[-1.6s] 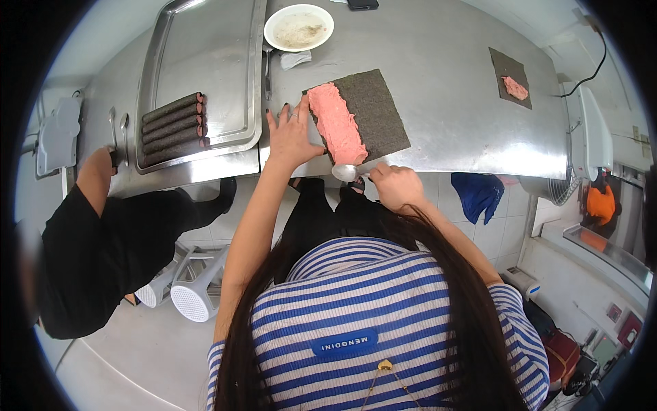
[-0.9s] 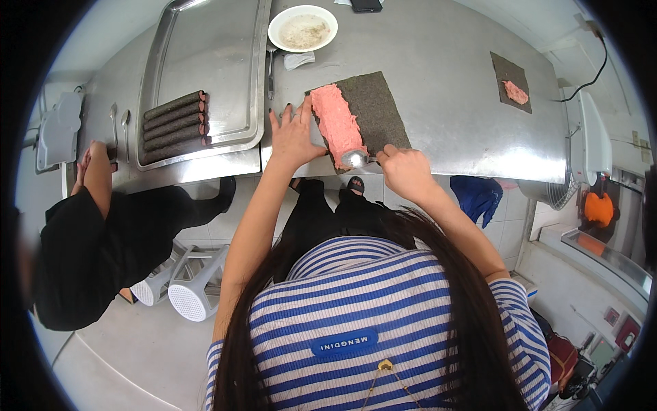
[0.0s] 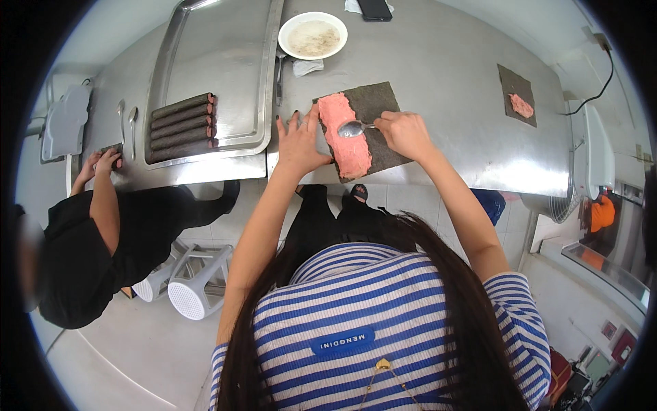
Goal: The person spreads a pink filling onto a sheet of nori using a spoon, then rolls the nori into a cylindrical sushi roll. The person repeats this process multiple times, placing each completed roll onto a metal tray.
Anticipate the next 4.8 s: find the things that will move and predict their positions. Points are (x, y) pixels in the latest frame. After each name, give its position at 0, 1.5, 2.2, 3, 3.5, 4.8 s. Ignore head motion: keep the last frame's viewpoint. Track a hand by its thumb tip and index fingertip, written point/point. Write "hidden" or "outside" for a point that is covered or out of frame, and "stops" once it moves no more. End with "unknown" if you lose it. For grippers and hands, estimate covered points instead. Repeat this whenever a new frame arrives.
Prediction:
metal spoon: (362, 126) (356, 96) (351, 132) (349, 141) (349, 131) (366, 158)
right hand: (383, 128)/(379, 124) (377, 103)/(377, 100) (371, 137)/(376, 137) (369, 144)/(372, 142) (368, 130)/(370, 127) (388, 162)/(387, 162)

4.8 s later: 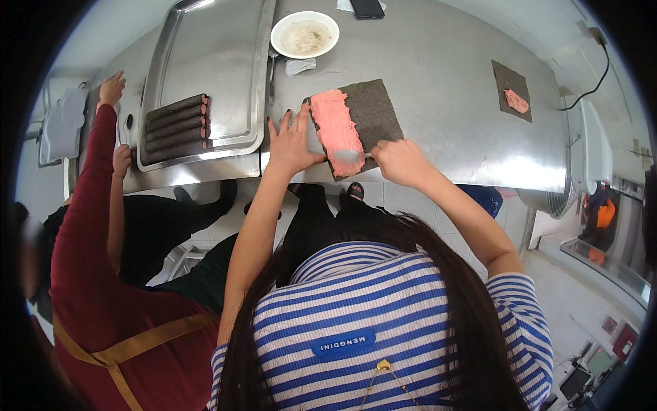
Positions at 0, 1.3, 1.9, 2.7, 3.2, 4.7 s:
metal spoon: (359, 155) (356, 87) (364, 147) (377, 159) (365, 167) (353, 119)
right hand: (382, 159)/(381, 159) (373, 90)/(371, 90) (387, 151)/(385, 152) (399, 165)/(399, 161) (384, 172)/(384, 169) (373, 114)/(374, 116)

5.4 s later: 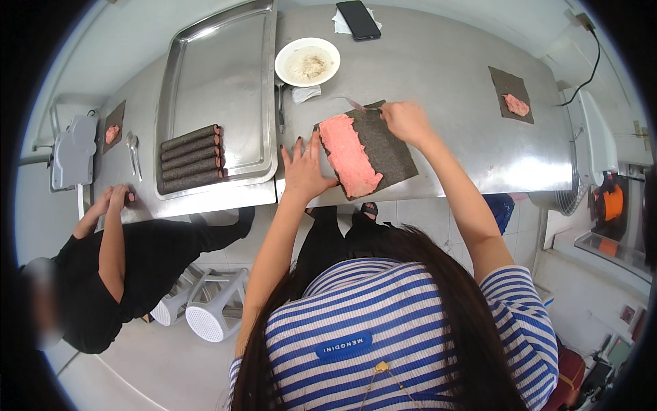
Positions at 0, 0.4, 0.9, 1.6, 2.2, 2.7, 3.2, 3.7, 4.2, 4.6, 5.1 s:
metal spoon: (365, 108) (373, 144) (392, 192) (382, 180) (375, 171) (357, 165) (356, 144) (351, 125) (390, 180) (362, 146) (364, 162)
right hand: (385, 113)/(384, 116) (390, 150)/(390, 153) (412, 203)/(410, 202) (390, 208)/(392, 200) (385, 196)/(386, 191) (370, 187)/(372, 184) (370, 165)/(371, 162) (365, 142)/(366, 141) (411, 183)/(406, 180) (383, 143)/(379, 144) (386, 163)/(382, 161)

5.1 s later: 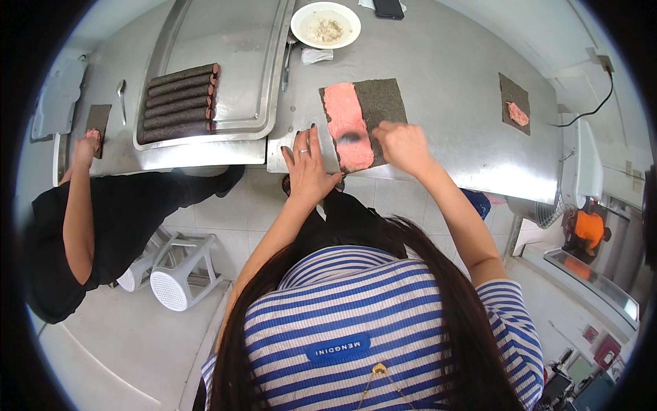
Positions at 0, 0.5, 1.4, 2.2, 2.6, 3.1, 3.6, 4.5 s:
metal spoon: (362, 136) (354, 110) (349, 102) (344, 87) (352, 84) (355, 106) (368, 124) (357, 178)
right hand: (385, 140)/(381, 138) (375, 111)/(370, 110) (370, 99)/(369, 101) (363, 93)/(365, 91) (371, 93)/(372, 92) (374, 114)/(379, 116) (388, 133)/(386, 132) (373, 196)/(373, 193)

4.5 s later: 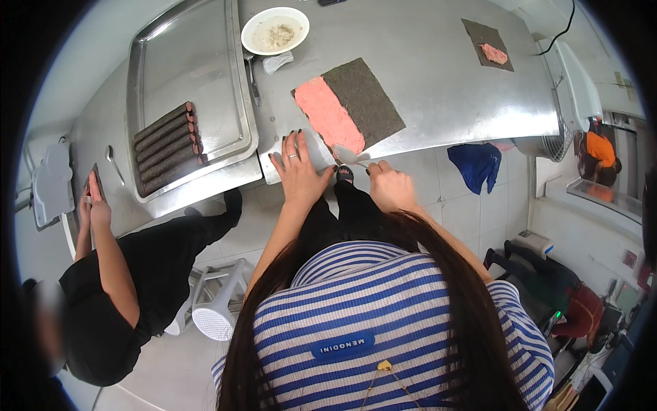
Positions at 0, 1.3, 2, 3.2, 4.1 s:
metal spoon: (355, 161) (386, 127) (363, 133) (325, 79) (363, 136)
right hand: (376, 174)/(375, 171) (410, 128)/(405, 127) (382, 124)/(378, 126) (352, 77)/(349, 79) (381, 124)/(378, 124)

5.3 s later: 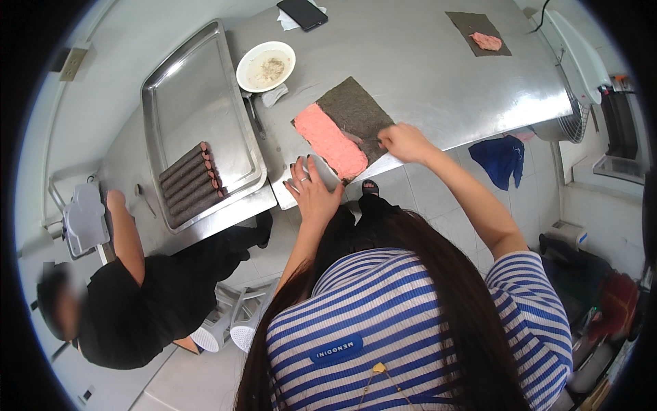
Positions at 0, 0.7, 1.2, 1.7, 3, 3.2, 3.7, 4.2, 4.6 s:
metal spoon: (365, 141) (351, 70) (313, 65) stops
nori sheet with pink filling: (345, 128) (345, 128) (345, 128) (347, 129) (353, 118) (356, 117) (356, 115) stops
left hand: (341, 186)/(308, 159) (341, 187)/(323, 169) (337, 193)/(331, 186) (335, 199)/(336, 196) (340, 144)/(322, 130) (345, 140)/(325, 124) (344, 136)/(329, 119) (330, 135)/(337, 120) (328, 131)/(339, 117)
right hand: (385, 142)/(385, 146) (368, 80)/(358, 82) (333, 63)/(326, 61) (357, 188)/(352, 182) (374, 165)/(375, 162) (378, 161)/(380, 158) (359, 162)/(351, 145) (353, 152)/(356, 132) (349, 141)/(348, 123)

